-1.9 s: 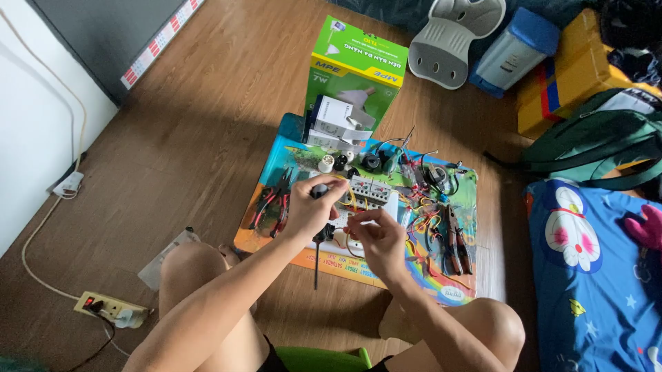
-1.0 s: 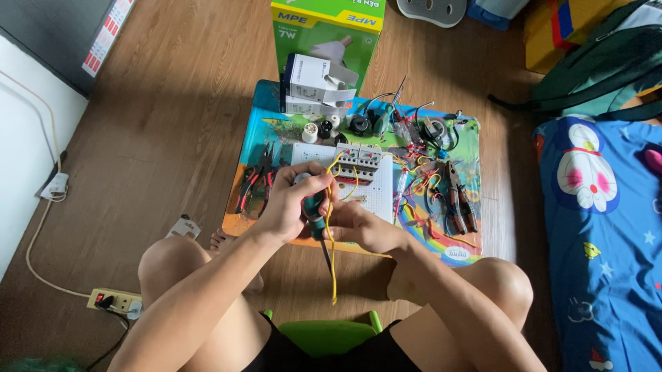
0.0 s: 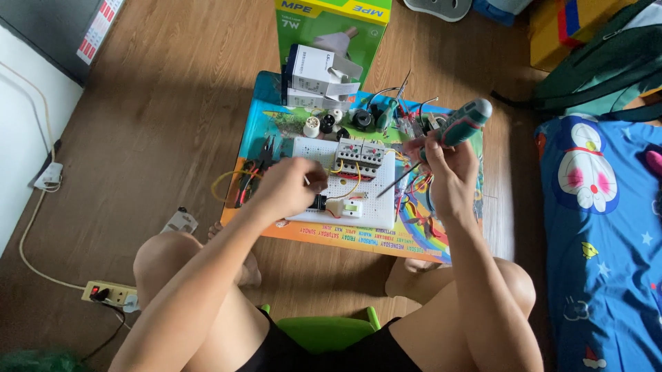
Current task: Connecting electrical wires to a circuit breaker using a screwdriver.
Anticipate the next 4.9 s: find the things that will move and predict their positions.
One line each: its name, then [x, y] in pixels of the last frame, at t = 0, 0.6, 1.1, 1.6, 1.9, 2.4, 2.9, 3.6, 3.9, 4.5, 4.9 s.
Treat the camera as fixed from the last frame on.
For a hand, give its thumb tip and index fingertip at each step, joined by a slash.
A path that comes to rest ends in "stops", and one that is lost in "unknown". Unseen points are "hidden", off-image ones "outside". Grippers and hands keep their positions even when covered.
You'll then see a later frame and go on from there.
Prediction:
green and grey screwdriver: [443, 138] [428, 142] [410, 136] [404, 136] [407, 134] [395, 121] stops
long yellow wire: [230, 176] [261, 169] [272, 167] [273, 166] [274, 166] [273, 165] [280, 166] [282, 164] [283, 162] [288, 158] [287, 158]
left hand: [323, 187]/[325, 186] [337, 195]/[335, 200] [341, 195]/[337, 201] [340, 195]/[339, 200] [339, 196]/[338, 199] [345, 192]/[339, 201] [332, 194]/[338, 201] [328, 188]/[337, 197] [332, 185]/[340, 195] [343, 185]/[351, 181] [343, 188]/[360, 165]
right hand: [429, 138]/[424, 136] [404, 144]/[435, 121] [391, 139]/[435, 105] [385, 140]/[429, 106] [388, 139]/[433, 106] [391, 109]/[421, 74] [403, 109]/[408, 77] [407, 105]/[404, 77] [406, 105]/[403, 76] [408, 105]/[407, 75] [397, 109]/[405, 79]

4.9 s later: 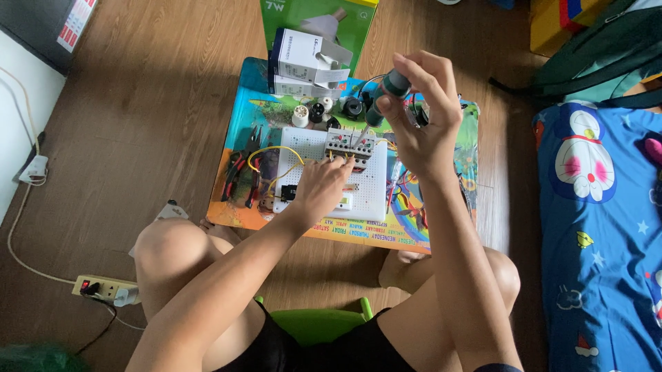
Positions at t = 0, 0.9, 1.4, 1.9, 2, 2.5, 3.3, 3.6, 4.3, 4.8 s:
left hand: [335, 178]/[352, 154] [329, 169]/[343, 161] [332, 167]/[339, 169] [328, 168]/[336, 172] [328, 169]/[337, 172] [330, 167]/[337, 171] [328, 168]/[329, 175] [328, 167]/[335, 171] [331, 165]/[351, 156] [338, 168]/[352, 126]
right hand: [383, 93]/[392, 61] [396, 97]/[384, 65] [378, 96]/[388, 55] [367, 100]/[386, 73] [374, 94]/[387, 72] [376, 94]/[379, 70] [391, 90]/[392, 61] [381, 84]/[398, 57] [395, 98]/[398, 55] [395, 102]/[397, 65]

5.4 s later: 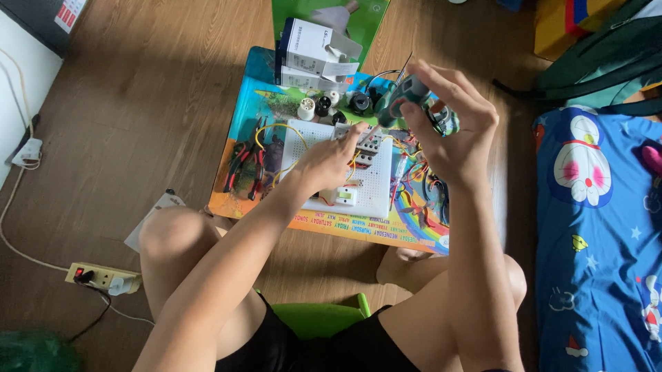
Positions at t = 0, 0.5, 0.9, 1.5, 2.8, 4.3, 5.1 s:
left hand: [335, 162]/[364, 128] [336, 165]/[366, 127] [338, 165]/[367, 123] [339, 166]/[366, 127] [334, 165]/[365, 126] [335, 167]/[368, 125] [348, 179]/[369, 128]
right hand: [409, 103]/[412, 71] [375, 102]/[412, 66] [391, 108]/[404, 74] [383, 91]/[413, 63] [384, 106]/[404, 67] [378, 91]/[410, 58] [376, 96]/[403, 66]

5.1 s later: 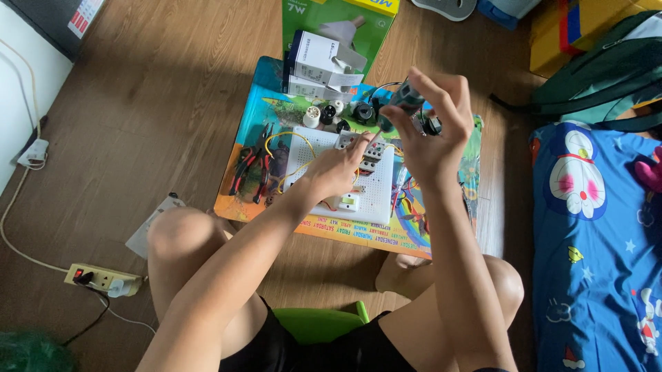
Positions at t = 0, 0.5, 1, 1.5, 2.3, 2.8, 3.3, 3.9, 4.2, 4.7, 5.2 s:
right hand: [383, 104]/[409, 77] [394, 96]/[425, 69] [397, 94]/[426, 70] [404, 98]/[417, 72] [399, 109]/[408, 73] [387, 99]/[422, 71] [408, 104]/[418, 66] [404, 97]/[418, 69] [394, 100]/[415, 67] [395, 102]/[414, 71] [396, 108]/[412, 74]

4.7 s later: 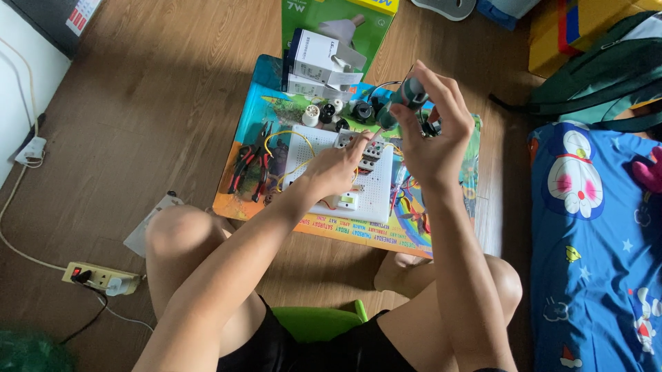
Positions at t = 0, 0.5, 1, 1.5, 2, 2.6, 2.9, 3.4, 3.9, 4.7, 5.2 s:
left hand: [354, 188]/[372, 134] [350, 183]/[372, 135] [354, 188]/[371, 134] [346, 178]/[371, 135] [355, 189]/[370, 137] [343, 175]/[370, 137] [344, 175]/[370, 136] [341, 172]/[370, 137] [344, 175]/[369, 135] [339, 171]/[370, 132] [344, 176]/[369, 134]

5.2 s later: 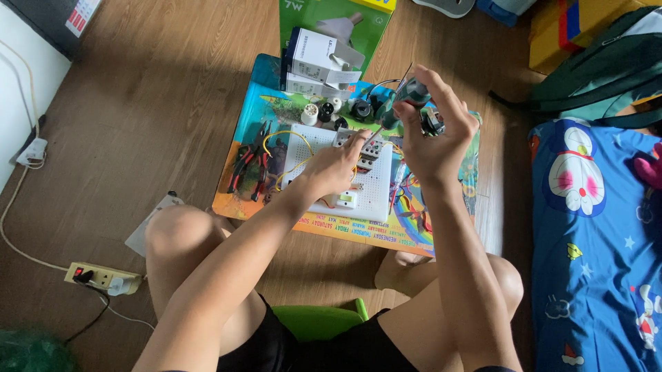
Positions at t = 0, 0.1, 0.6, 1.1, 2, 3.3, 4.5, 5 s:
green and grey screwdriver: [393, 114] [394, 114] [395, 114] [395, 113] [389, 116] [391, 118] [413, 109] [443, 122]
left hand: [343, 174]/[367, 132] [350, 184]/[367, 132] [348, 179]/[368, 132] [338, 164]/[367, 132] [366, 153]/[368, 133] [368, 157]/[364, 137] [342, 215]/[351, 231] [372, 220]/[377, 213]
right hand: [398, 98]/[415, 74] [397, 98]/[415, 75] [398, 99]/[417, 76] [394, 102]/[423, 68] [390, 106]/[398, 81] [394, 104]/[409, 82] [418, 96]/[462, 65] [454, 108]/[502, 75]

